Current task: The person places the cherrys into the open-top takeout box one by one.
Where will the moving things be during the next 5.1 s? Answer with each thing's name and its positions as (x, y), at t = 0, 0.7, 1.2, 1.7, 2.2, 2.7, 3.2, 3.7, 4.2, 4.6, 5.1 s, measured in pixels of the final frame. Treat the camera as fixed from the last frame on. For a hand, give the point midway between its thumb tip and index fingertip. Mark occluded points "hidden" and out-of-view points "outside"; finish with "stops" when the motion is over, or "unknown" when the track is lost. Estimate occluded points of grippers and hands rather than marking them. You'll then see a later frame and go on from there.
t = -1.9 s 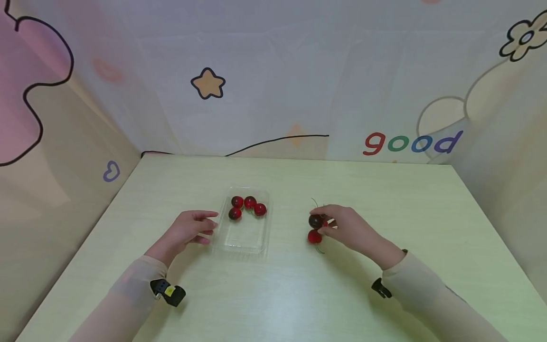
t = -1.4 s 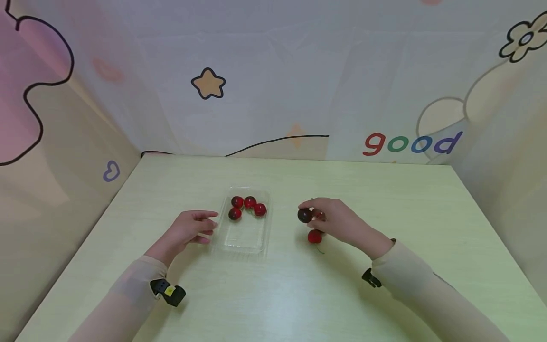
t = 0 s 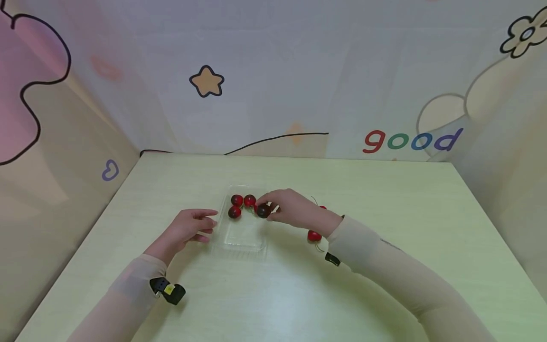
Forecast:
dark red cherry: (264, 211) (251, 215) (243, 218) (241, 221) (238, 223) (237, 224) (235, 226) (231, 224) stops
right hand: (266, 210) (253, 214) (247, 217) (245, 219) (242, 222) (240, 221) (241, 221) (239, 219) (239, 218) (241, 214) (254, 209)

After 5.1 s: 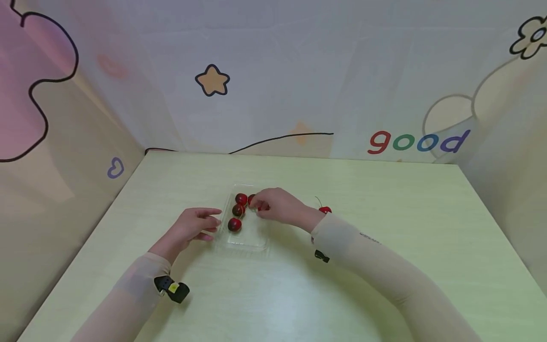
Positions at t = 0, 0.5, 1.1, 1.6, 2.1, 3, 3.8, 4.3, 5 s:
right hand: (258, 208) (268, 203) (284, 201) (306, 212) (321, 216) (326, 211) (322, 210) (322, 209) (322, 204)

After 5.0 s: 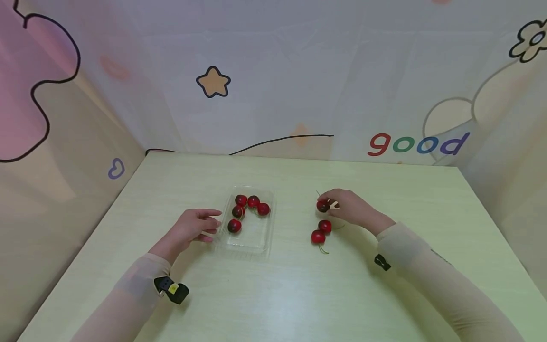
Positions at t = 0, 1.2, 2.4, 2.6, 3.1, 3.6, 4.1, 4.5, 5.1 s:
dark red cherry: (323, 205) (303, 208) (276, 206) (271, 209) (259, 211) (257, 213) (259, 217) stops
right hand: (322, 206) (304, 208) (278, 207) (273, 207) (262, 211) (259, 213) (262, 217) stops

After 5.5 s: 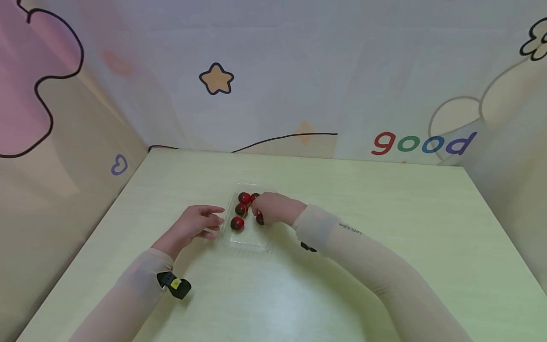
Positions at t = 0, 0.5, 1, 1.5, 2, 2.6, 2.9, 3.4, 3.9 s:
right hand: (264, 216) (265, 216) (265, 216) (265, 214) (259, 190) (287, 182) (303, 184) (320, 201) (327, 220)

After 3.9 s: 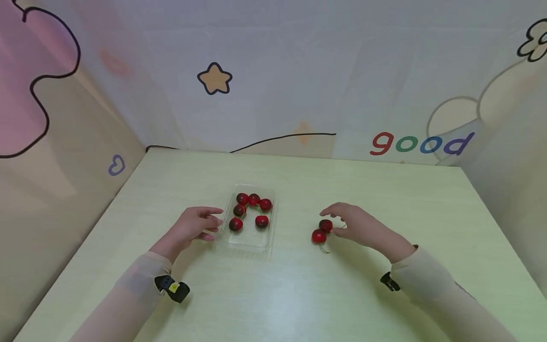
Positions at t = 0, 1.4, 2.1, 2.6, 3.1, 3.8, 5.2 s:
dark red cherry: (326, 226) (325, 225) (326, 222) (327, 217) (325, 214) (308, 210) (253, 224)
right hand: (326, 220) (323, 223) (323, 220) (325, 216) (323, 213) (308, 210) (256, 223)

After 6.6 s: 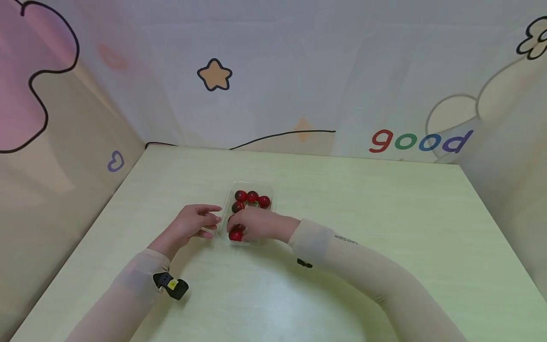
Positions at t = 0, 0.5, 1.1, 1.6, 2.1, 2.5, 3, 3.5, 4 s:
right hand: (240, 233) (238, 234) (234, 233) (234, 231) (234, 230) (236, 227) (251, 216) (281, 216) (307, 220)

